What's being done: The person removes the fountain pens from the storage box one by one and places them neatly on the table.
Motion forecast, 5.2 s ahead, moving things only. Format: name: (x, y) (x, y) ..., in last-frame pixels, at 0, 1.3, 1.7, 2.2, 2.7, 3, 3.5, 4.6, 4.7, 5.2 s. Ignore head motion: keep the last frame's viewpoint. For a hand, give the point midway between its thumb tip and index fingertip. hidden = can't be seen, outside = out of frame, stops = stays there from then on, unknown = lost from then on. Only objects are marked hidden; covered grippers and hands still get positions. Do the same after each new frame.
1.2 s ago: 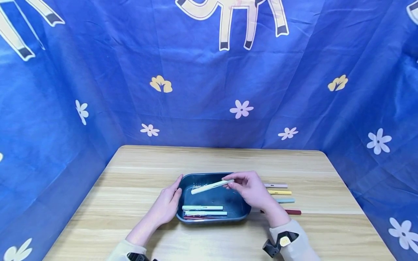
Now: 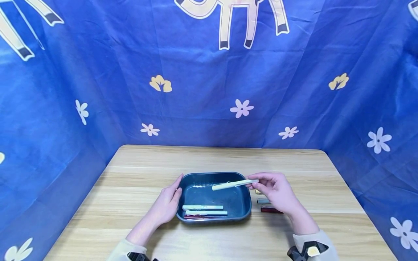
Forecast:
pale green fountain pen: (235, 184) (259, 186) (267, 192) (273, 197) (282, 203) (286, 207) (287, 212) (286, 221) stops
right hand: (239, 182) (265, 186) (273, 192) (281, 198) (289, 204) (294, 208) (293, 215) (292, 222) stops

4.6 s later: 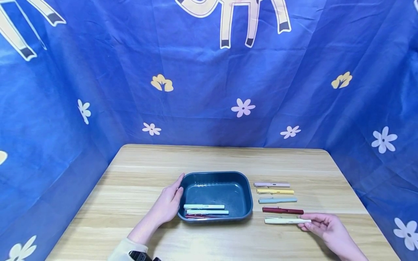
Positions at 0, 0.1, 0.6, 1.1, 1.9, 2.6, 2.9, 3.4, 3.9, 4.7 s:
right hand: (293, 222) (293, 223) (291, 223) (290, 222) (290, 222) (286, 212) (281, 207) (261, 197) (239, 191) (214, 194)

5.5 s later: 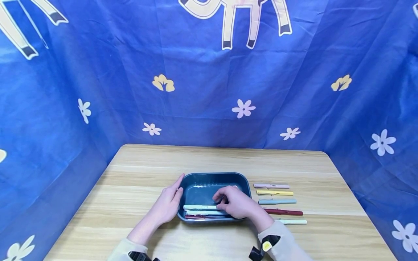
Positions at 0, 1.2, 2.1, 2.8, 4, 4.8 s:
pale blue fountain pen: (203, 207) (203, 206) (203, 199) (204, 195) (222, 190) (246, 194)
right hand: (204, 205) (202, 205) (199, 197) (202, 192) (223, 188) (248, 194)

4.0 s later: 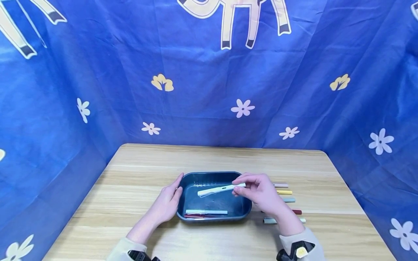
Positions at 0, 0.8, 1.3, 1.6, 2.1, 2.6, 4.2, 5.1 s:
pale blue fountain pen: (221, 189) (246, 193) (261, 200) (267, 204) (281, 213) (288, 220) (291, 230) (292, 228)
right hand: (222, 188) (247, 194) (263, 202) (270, 206) (284, 216) (291, 223) (289, 230) (290, 230)

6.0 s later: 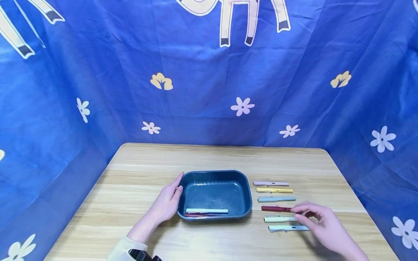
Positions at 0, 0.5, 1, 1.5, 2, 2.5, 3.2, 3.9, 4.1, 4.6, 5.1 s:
light mint fountain pen: (207, 211) (207, 211) (207, 211) (207, 211) (207, 211) (207, 211) (207, 211) (206, 211) (206, 211) (204, 206) (205, 202)
right hand: (284, 215) (266, 206) (247, 199) (233, 196) (220, 195) (209, 201) (206, 212) (207, 214) (207, 213) (203, 206) (202, 198)

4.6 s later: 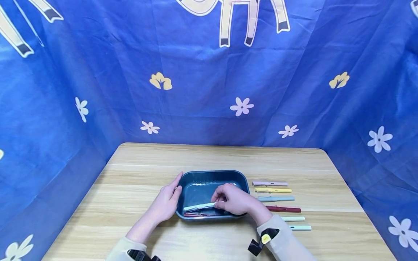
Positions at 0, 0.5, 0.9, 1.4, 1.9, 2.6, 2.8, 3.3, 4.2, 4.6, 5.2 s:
light mint fountain pen: (203, 206) (204, 201) (204, 198) (205, 194) (209, 190) (226, 189) (231, 190) (244, 193) (270, 211) (282, 220) (291, 234)
right hand: (202, 206) (202, 198) (202, 195) (205, 191) (211, 189) (231, 188) (235, 190) (249, 194) (278, 212) (288, 221) (298, 235)

